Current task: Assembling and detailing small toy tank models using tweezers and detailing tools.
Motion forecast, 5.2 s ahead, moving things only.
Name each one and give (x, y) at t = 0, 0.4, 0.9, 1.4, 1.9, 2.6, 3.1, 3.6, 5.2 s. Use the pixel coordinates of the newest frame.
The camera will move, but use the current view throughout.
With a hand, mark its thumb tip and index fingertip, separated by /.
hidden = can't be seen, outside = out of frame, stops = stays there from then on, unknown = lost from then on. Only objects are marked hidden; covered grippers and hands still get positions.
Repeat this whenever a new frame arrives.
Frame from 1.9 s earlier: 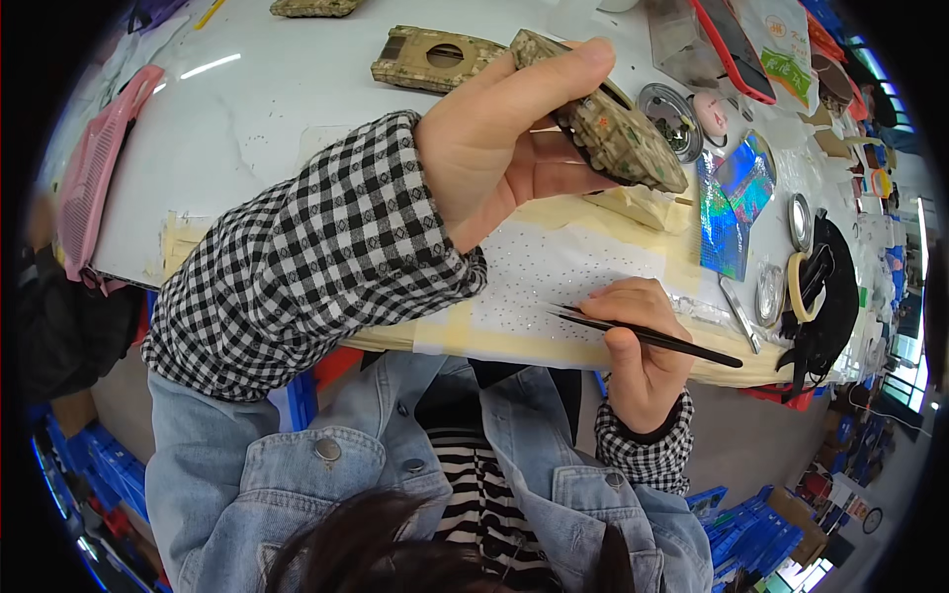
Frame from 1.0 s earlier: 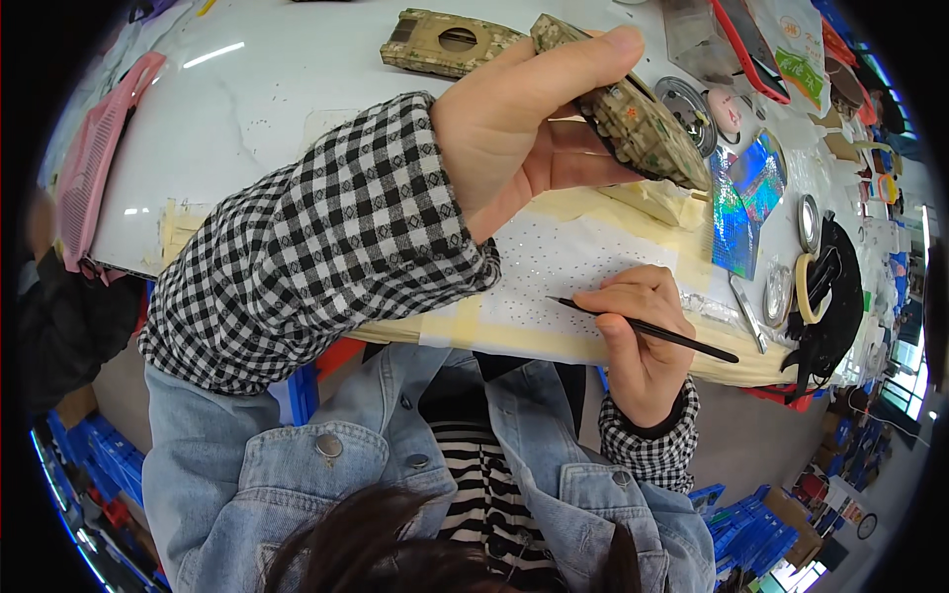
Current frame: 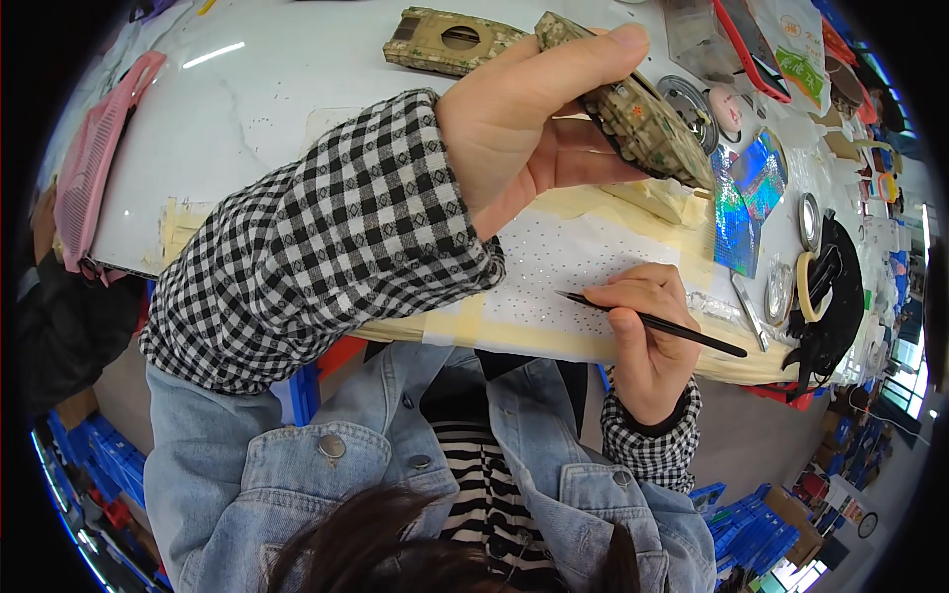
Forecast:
camouflage toy tank hull: (630, 104) (626, 105) (629, 131) stops
black tweezers: (652, 322) (709, 333) (831, 250) (810, 244) (809, 244) (810, 251) (808, 250) (811, 249) hidden
left hand: (638, 42)/(644, 72) (607, 29)/(638, 56) (619, 49)/(635, 75) (630, 55)/(633, 76) (629, 56)/(627, 76) (625, 58)/(629, 78) (643, 58)/(626, 74) (646, 63)/(629, 72) (631, 57)/(636, 79)
right hand: (601, 308)/(600, 294) (682, 328)/(662, 294) (808, 221)/(764, 181) (779, 210)/(742, 178) (776, 209)/(739, 176) (772, 214)/(735, 177) (770, 217)/(738, 180) (780, 212)/(744, 179) unknown

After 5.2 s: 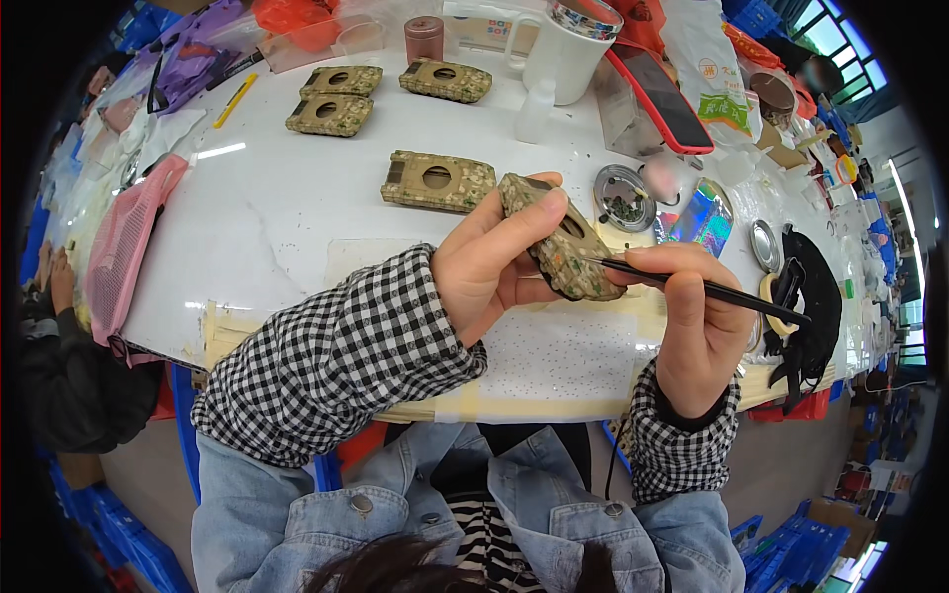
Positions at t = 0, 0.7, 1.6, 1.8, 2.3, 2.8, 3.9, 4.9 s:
black tweezers: hidden (701, 290) (738, 335) (697, 327) (685, 314) (694, 299) (685, 295) (702, 335)
thin wooden applicator stick: hidden hidden (635, 268) (635, 268) (641, 267) (630, 260) (616, 255) (631, 269)
left hand: (550, 187)/(566, 191) (550, 188)/(563, 189) (534, 187)/(578, 197) (528, 184)/(573, 198) (526, 186)/(568, 200) (537, 192)/(576, 206) unknown

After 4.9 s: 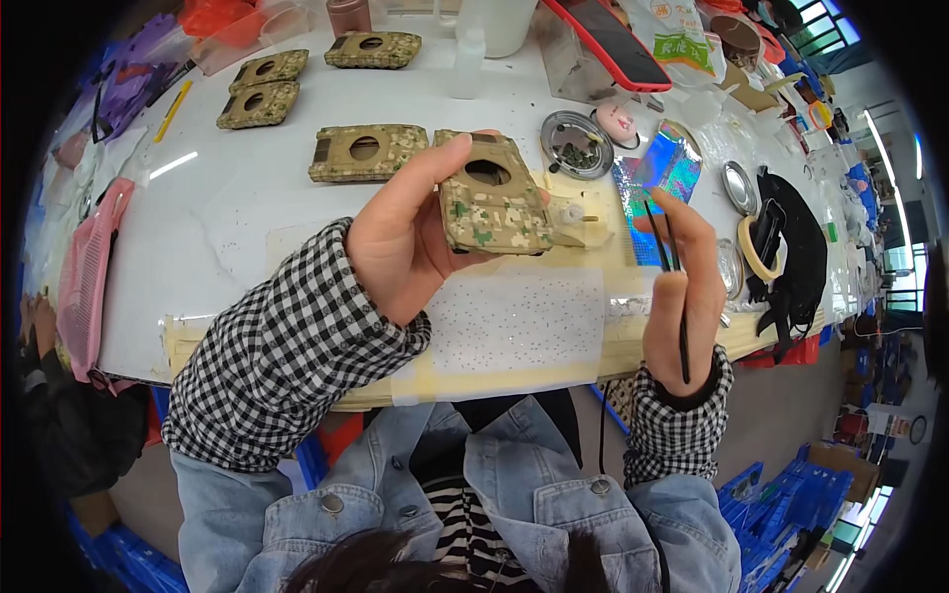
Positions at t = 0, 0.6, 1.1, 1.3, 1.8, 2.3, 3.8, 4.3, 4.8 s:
camouflage toy tank hull: (492, 193) (491, 195) (494, 195) (495, 193) (496, 192) (496, 200) (506, 208) stops
black tweezers: (676, 285) (637, 326) (629, 320) (629, 321) (630, 319) (696, 280) hidden (652, 208) (649, 207)
left hand: (451, 131)/(509, 144) (446, 133)/(507, 145) (444, 137)/(503, 148) (446, 135)/(505, 147) (445, 134)/(503, 150) (461, 134)/(517, 149) (472, 144)/(523, 161) stops
right hand: (646, 259)/(661, 204) (601, 325)/(593, 315) (595, 317)/(587, 309) (590, 316)/(585, 308) (595, 313)/(587, 307) (688, 272)/(657, 259) unknown

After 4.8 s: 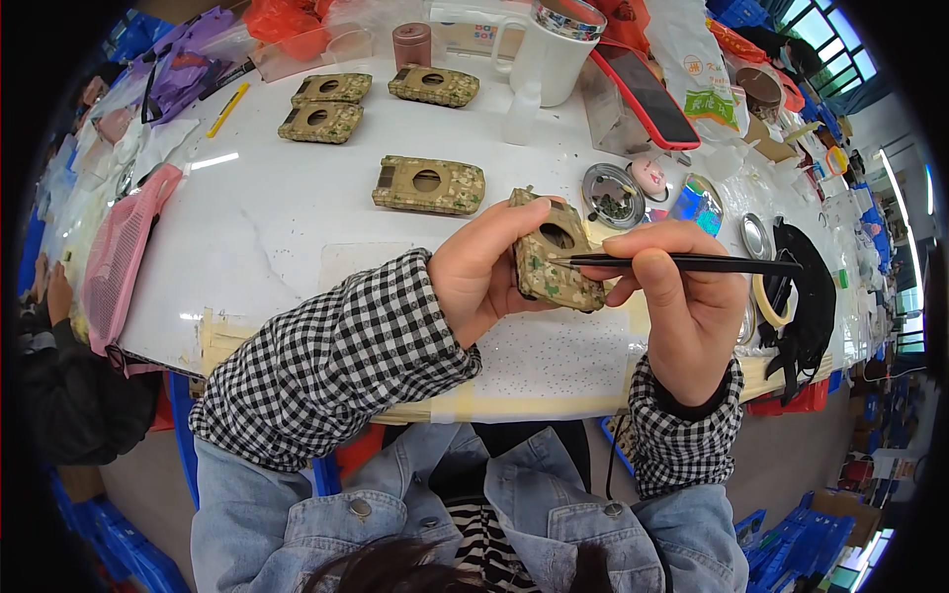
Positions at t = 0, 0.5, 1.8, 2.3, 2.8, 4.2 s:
black tweezers: (679, 262) (677, 264) (658, 304) (695, 306) (679, 297) (662, 289)
left hand: (538, 196)/(575, 212) (539, 195)/(575, 213) (523, 195)/(560, 213) (529, 196)/(566, 214) (529, 197)/(567, 216) (521, 190)/(557, 207)
right hand: (638, 254)/(616, 242) (636, 255)/(617, 242) (632, 271)/(643, 258) (645, 267)/(653, 256) (634, 251)/(635, 247) (641, 248)/(653, 244)

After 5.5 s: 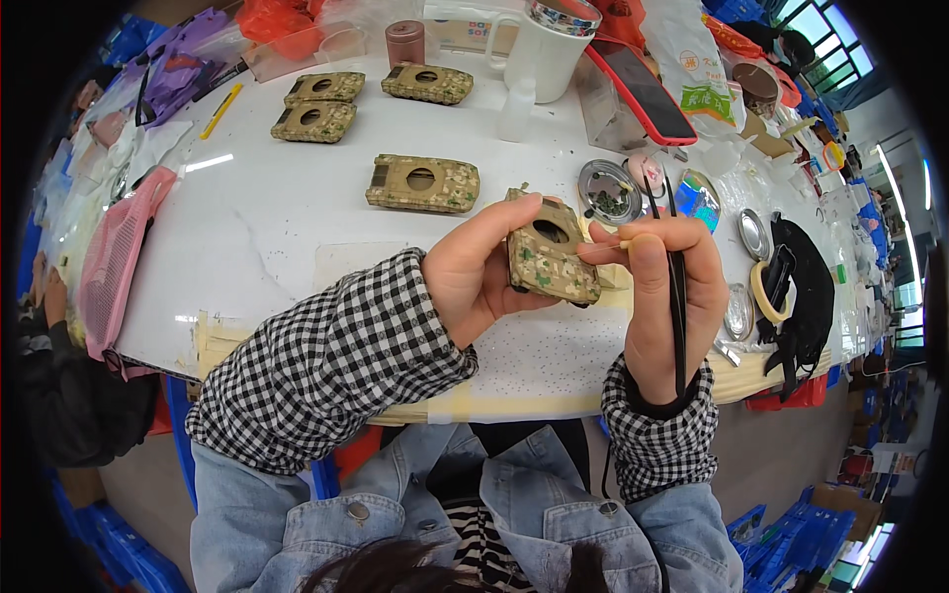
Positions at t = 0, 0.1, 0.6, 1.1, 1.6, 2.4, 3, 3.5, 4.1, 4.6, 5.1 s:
camouflage toy tank hull: (552, 249) (551, 249) (547, 244) (540, 237) (535, 238) (535, 240) (535, 240) (537, 239) (537, 239) stops
black tweezers: (676, 285) (676, 284) (681, 300) (683, 329) (660, 369) (655, 368) (659, 364) (662, 361) (656, 362) (680, 347) (711, 272)
thin wooden applicator stick: (612, 245) (612, 244) (634, 250) (612, 263) (612, 263) (612, 263) (612, 263) (612, 263) (612, 263) (612, 263) hidden
left hand: (524, 192)/(567, 220) (523, 192)/(566, 220) (519, 188)/(558, 208) (509, 184)/(554, 202) (505, 184)/(553, 205) (505, 182)/(553, 206) (503, 183)/(553, 205) (505, 183)/(552, 205) (502, 184)/(552, 205) (509, 184)/(552, 205) (517, 188)/(559, 209)
right hand: (639, 237)/(626, 235) (637, 236)/(626, 235) (663, 244)/(670, 244) (646, 311)/(675, 271) (635, 366)/(625, 357) (629, 364)/(618, 360) unknown

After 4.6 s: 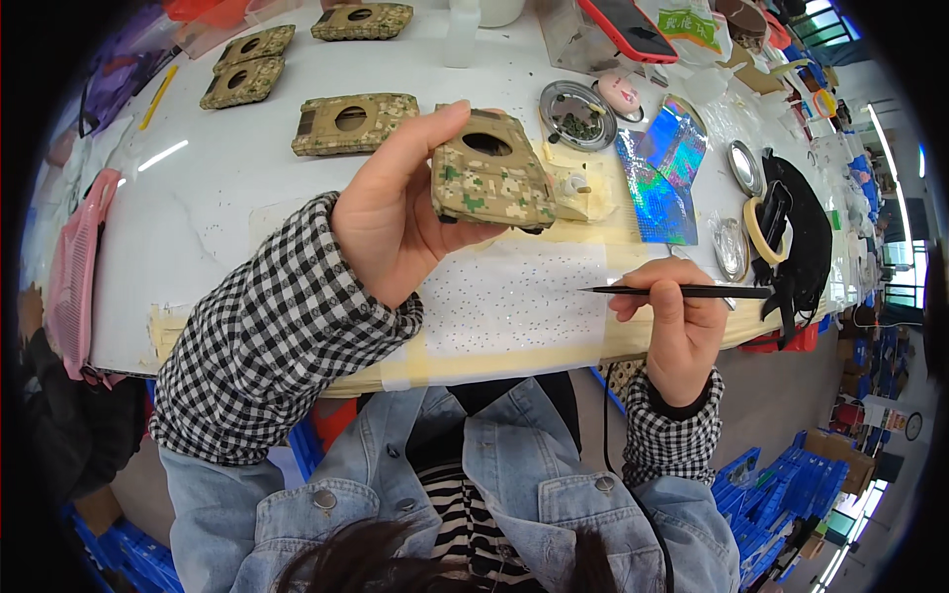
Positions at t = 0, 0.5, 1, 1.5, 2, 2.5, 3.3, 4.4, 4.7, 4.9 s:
camouflage toy tank hull: (489, 169) (494, 172) (501, 175) (504, 176) (505, 178) (505, 176) (504, 175) (506, 176) (508, 176) hidden
black tweezers: (675, 291) (720, 189) (694, 173) (691, 176) (690, 178) (686, 174) stops
left hand: (445, 103)/(506, 127) (454, 107)/(514, 130) (461, 109)/(524, 133) (462, 109)/(523, 137) (462, 110)/(526, 140) (463, 108)/(525, 142) (461, 109)/(523, 138) stops
right hand: (658, 279)/(633, 280) (669, 178)/(621, 160) (639, 164)/(599, 153) (629, 168)/(594, 154) (632, 168)/(596, 154) (639, 164)/(596, 155) (643, 160)/(600, 151) unknown

